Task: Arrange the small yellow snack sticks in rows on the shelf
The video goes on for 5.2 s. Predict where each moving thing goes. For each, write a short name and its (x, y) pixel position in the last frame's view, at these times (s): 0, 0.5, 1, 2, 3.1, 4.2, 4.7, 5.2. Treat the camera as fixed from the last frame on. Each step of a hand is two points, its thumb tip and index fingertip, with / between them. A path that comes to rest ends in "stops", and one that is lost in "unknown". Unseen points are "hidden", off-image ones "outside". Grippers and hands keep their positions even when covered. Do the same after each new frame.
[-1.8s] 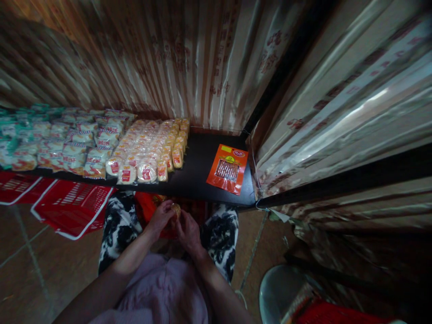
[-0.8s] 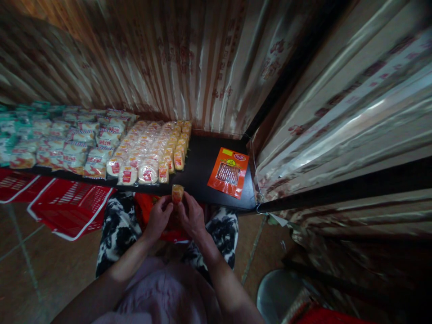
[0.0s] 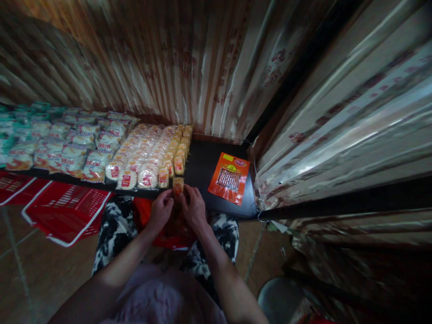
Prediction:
small yellow snack pack: (178, 186) (179, 178) (179, 174) (178, 173) stops
left hand: (172, 199)/(174, 191) (174, 195)/(176, 184) (175, 194)/(180, 183) (174, 190)/(179, 177) (175, 188)/(179, 176) (169, 189)/(167, 177) (168, 184)/(167, 173) (170, 183)/(169, 172)
right hand: (183, 194)/(183, 186) (183, 184)/(184, 176) (182, 178)/(183, 171) (181, 176)/(182, 169) (182, 177)/(182, 172) (180, 180)/(184, 166) stops

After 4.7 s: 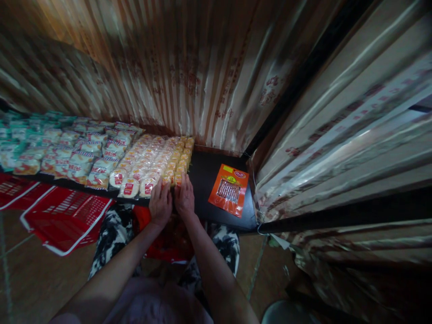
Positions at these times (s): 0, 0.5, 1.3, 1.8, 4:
left hand: (170, 193)/(170, 182) (171, 192)/(171, 182) (172, 188)/(170, 181) (172, 190)/(172, 186) (177, 239)/(181, 236)
right hand: (179, 188)/(183, 175) (180, 188)/(183, 175) (179, 189)/(183, 175) (179, 189)/(184, 175) (172, 239)/(175, 234)

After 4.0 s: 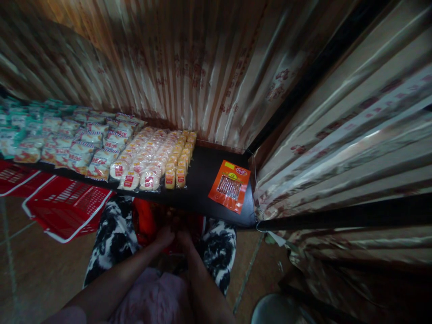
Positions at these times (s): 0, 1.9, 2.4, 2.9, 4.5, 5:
small yellow snack pack: hidden hidden (172, 226) (175, 227) (181, 226) (181, 228)

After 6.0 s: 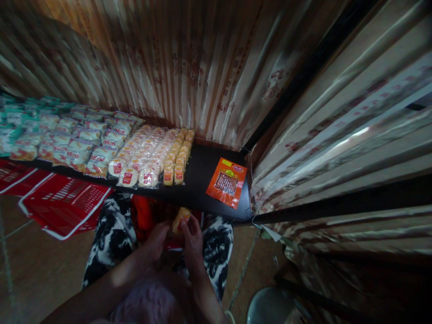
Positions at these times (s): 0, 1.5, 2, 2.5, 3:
small yellow snack pack: (181, 221) (194, 190) (196, 184) (200, 173) (205, 160)
right hand: (183, 221)/(186, 214) (196, 199)/(197, 193) (198, 192)/(199, 187) (202, 184)/(204, 177) (202, 171)/(206, 163)

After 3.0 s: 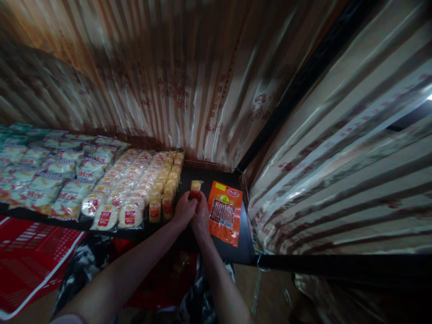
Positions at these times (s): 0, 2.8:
small yellow snack pack: (196, 188) (188, 162)
right hand: (192, 203)/(197, 191) (194, 176)/(191, 171)

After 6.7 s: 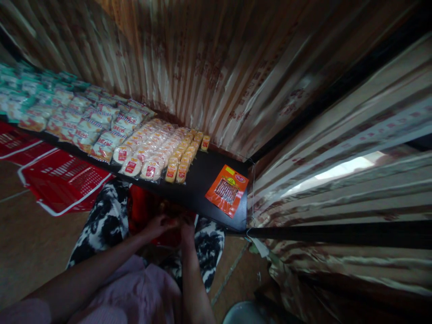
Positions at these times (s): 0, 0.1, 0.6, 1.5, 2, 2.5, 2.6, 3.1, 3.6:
small yellow snack pack: (171, 222) (172, 224) (172, 226) (172, 223) (170, 221) (175, 218) (177, 215) (186, 205) (188, 203)
right hand: (182, 217)/(179, 215) (183, 216)/(179, 214) (185, 217)/(179, 215) (177, 225)/(175, 223) (178, 225)/(176, 223) (184, 224)/(179, 221) (186, 223)/(181, 219) (190, 217)/(192, 210) (187, 216)/(192, 207)

